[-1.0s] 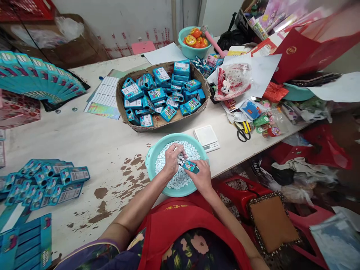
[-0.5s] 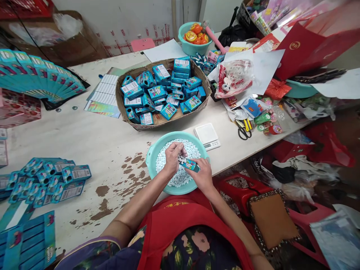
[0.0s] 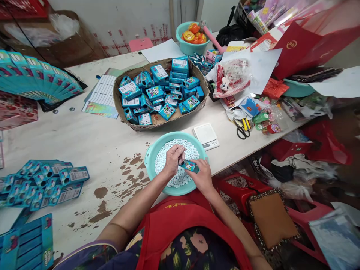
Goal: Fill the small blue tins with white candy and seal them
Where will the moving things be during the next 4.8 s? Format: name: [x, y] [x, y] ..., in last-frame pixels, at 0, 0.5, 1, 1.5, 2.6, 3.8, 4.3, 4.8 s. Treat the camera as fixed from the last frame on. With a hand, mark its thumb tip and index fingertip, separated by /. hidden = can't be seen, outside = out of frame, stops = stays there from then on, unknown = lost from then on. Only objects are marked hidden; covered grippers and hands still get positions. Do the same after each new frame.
small blue candy tin: [190, 167] [189, 168] [195, 163] [187, 167] [187, 162] [189, 161] [192, 158] [212, 131]
left hand: [185, 149]/[186, 153] [182, 150]/[182, 149] [180, 167]/[179, 167] [177, 148]/[177, 150] [177, 141]/[178, 147] [172, 140]/[173, 148] [177, 147]/[176, 153] [168, 112]/[164, 107]
right hand: [187, 169]/[188, 162] [190, 171]/[193, 163] [194, 167]/[198, 160] [185, 169]/[187, 163] [185, 166]/[187, 159] [188, 166]/[192, 158] [192, 161]/[196, 153] [210, 132]/[214, 128]

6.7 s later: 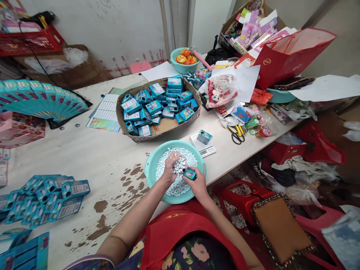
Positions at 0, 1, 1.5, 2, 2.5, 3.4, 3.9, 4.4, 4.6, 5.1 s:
small blue candy tin: [190, 174] [184, 170] [184, 168] [191, 168] [192, 168] [181, 166] [182, 164] [183, 166] [182, 165] [185, 164]
left hand: [179, 156]/[180, 157] [178, 150]/[177, 153] [179, 150]/[179, 154] [179, 154]/[179, 157] [181, 171]/[180, 170] [172, 147]/[172, 153] [176, 148]/[176, 152] [168, 144]/[172, 152] [164, 143]/[168, 150] [172, 143]/[175, 152]
right hand: [184, 176]/[187, 167] [180, 173]/[182, 165] [182, 171]/[183, 164] [189, 172]/[191, 165] [191, 172]/[193, 164] [179, 172]/[180, 164] [180, 169]/[180, 161] [180, 170]/[182, 161] [180, 171]/[183, 163] [182, 169]/[184, 161]

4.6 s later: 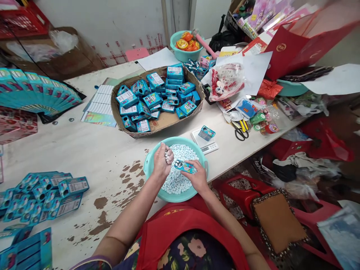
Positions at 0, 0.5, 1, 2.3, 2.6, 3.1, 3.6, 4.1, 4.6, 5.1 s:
small blue candy tin: [206, 133] [206, 133] [206, 133] [206, 133] [206, 133] [206, 133] [207, 132] [125, 154] [114, 164] [114, 164]
small blue candy tin: [184, 167] [186, 165] [196, 169] [215, 168] [217, 169] [216, 171] [221, 171] [210, 133] stops
left hand: [165, 142]/[168, 149] [173, 142]/[176, 151] [191, 119]/[192, 128] [205, 108]/[203, 117] [196, 108]/[196, 115] [183, 140]/[182, 144] [204, 132]/[203, 133] [124, 158]/[119, 161] unknown
right hand: [182, 171]/[185, 162] [184, 168]/[186, 160] [193, 173]/[197, 164] [214, 168]/[219, 162] [216, 170]/[220, 164] [215, 173]/[219, 166] [221, 173]/[225, 166] [208, 133]/[212, 129] [228, 152]/[231, 149] [218, 144]/[222, 139]

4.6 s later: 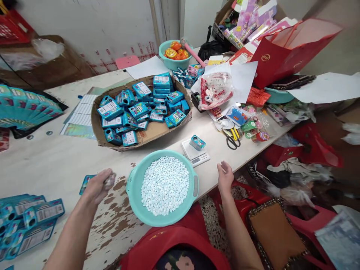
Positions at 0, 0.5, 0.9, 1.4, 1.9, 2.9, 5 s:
small blue candy tin: [197, 143] [197, 143] [192, 148] [180, 171] [177, 178] [101, 190] [101, 190]
right hand: [219, 164]/[223, 160] [208, 156]/[213, 150] [190, 152]/[193, 144] [178, 176]/[177, 166] [171, 187]/[174, 175] [182, 168]/[183, 162] [184, 200]/[191, 191]

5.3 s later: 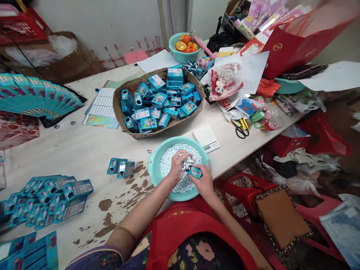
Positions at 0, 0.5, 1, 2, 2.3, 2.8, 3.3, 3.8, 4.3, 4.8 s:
small blue candy tin: [195, 173] [193, 170] [194, 169] [197, 167] [190, 168] [189, 167] [189, 166] [190, 165] [191, 166] [190, 162]
left hand: [188, 153]/[187, 155] [187, 149]/[186, 154] [189, 148]/[188, 152] [187, 171]/[187, 170] [181, 154]/[180, 157] [181, 150]/[179, 152] [183, 146]/[182, 151] [184, 147]/[184, 150] [183, 147]/[185, 152] [180, 147]/[183, 148]
right hand: [190, 173]/[193, 167] [189, 171]/[191, 165] [189, 170]/[191, 163] [193, 169]/[197, 162] [187, 170]/[189, 164] [185, 170]/[187, 163] [185, 169]/[187, 162] [186, 168]/[188, 160] [185, 168]/[188, 160] [185, 165]/[189, 157]

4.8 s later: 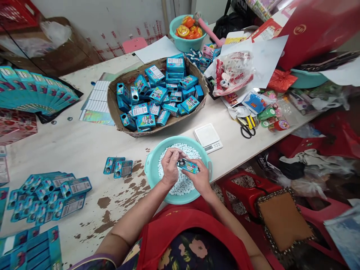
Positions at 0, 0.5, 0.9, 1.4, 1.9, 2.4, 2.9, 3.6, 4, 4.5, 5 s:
small blue candy tin: [188, 166] [194, 162] [213, 129] stops
small blue candy tin: [163, 118] [163, 118] [163, 118] [165, 115] [179, 160] [220, 173] [226, 175] [234, 175] [237, 175] [239, 176] [233, 176]
left hand: [177, 152]/[181, 153] [175, 152]/[177, 152] [182, 172]/[183, 171] [169, 120]/[163, 112] [177, 157]/[175, 151] [183, 178]/[185, 177] [181, 168]/[179, 168] [206, 129]/[208, 129] [208, 124]/[211, 123] [202, 136]/[200, 136] [182, 166]/[183, 166]
right hand: [184, 170]/[187, 161] [189, 165]/[194, 157] [210, 128]/[215, 125] [226, 147]/[231, 143] [187, 177]/[188, 166] [214, 177]/[220, 171] [222, 178]/[227, 173] [231, 177]/[233, 173] [235, 177]/[236, 174] [236, 177]/[238, 175] [231, 177]/[233, 174]

